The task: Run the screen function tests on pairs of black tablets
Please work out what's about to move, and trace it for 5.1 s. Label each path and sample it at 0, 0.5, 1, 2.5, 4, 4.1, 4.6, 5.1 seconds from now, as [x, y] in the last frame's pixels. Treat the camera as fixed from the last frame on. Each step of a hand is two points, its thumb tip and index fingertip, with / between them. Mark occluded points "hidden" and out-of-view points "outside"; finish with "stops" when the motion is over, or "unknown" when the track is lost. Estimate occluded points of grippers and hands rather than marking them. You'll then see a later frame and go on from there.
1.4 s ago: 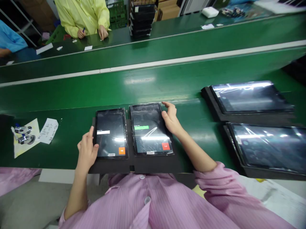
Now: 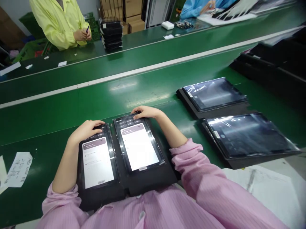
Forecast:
left hand: [104, 128]/[106, 123] [102, 127]/[97, 130] unknown
right hand: [133, 119]/[131, 118] [132, 115]/[136, 117] [135, 117]/[135, 115] [146, 129]/[149, 117] [149, 130]/[149, 124] stops

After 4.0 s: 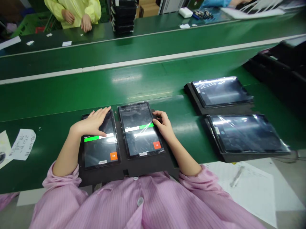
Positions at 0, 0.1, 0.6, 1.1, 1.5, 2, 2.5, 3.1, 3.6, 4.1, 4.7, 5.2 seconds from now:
left hand: [109, 134]/[110, 107] [109, 132]/[111, 108] [113, 124]/[114, 124] [114, 124]/[114, 123] [115, 123]/[114, 121] [115, 123]/[114, 121] [115, 123]/[114, 120] [115, 123]/[114, 120] [115, 123]/[114, 120] [115, 123]/[115, 120] [109, 118]/[112, 114] [77, 106]/[88, 107]

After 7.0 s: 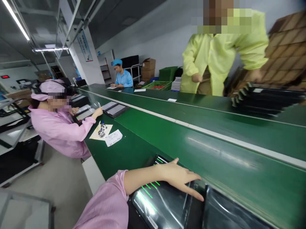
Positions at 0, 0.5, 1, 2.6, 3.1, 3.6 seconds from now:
black tray with two tablets: [198, 213] [198, 213] [198, 213] [198, 213] outside hidden
left hand: [203, 198]/[202, 179] [190, 182]/[176, 176] [191, 178]/[179, 175] unknown

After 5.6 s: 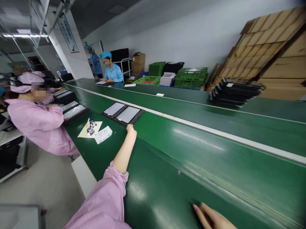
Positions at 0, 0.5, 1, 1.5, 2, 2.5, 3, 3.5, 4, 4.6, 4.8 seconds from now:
black tray with two tablets: [121, 113] [124, 113] [126, 113] [146, 128] [162, 167] [166, 215] [171, 219] stops
left hand: [130, 120]/[130, 122] [127, 119]/[130, 120] [135, 121]/[136, 122] [160, 154]/[161, 153] outside [121, 177]/[123, 165] [127, 190]/[131, 171] [129, 176]/[127, 152] [129, 173]/[127, 153] [131, 170]/[127, 152] [129, 165]/[128, 152]

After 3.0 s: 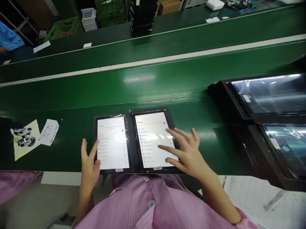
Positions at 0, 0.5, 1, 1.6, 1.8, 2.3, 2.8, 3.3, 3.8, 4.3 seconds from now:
left hand: [98, 157]/[95, 141] [98, 144]/[87, 129] [97, 142]/[88, 130] [99, 139]/[88, 129] [96, 136]/[89, 128] [121, 110]/[123, 113] [122, 116]/[124, 115] [123, 121]/[124, 115] [123, 117]/[124, 115] [129, 110]/[127, 115]
right hand: [164, 157]/[158, 148] [158, 157]/[154, 144] [168, 152]/[167, 142] [160, 149]/[160, 139] [156, 150]/[154, 138] [161, 116]/[155, 111] unknown

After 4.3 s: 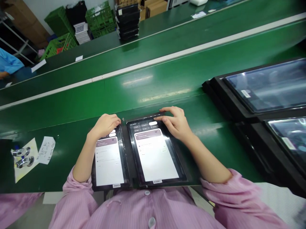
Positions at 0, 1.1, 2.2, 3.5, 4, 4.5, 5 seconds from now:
left hand: [120, 120]/[120, 125] [123, 128]/[128, 127] [113, 134]/[119, 118] [114, 148]/[120, 126] [116, 147]/[123, 137] [115, 146]/[122, 133] [116, 145]/[121, 122]
right hand: [163, 117]/[154, 120] [171, 110]/[160, 111] [161, 119]/[155, 113] [168, 135]/[169, 127] [167, 136]/[167, 131] [167, 135]/[165, 127] [167, 135]/[165, 126]

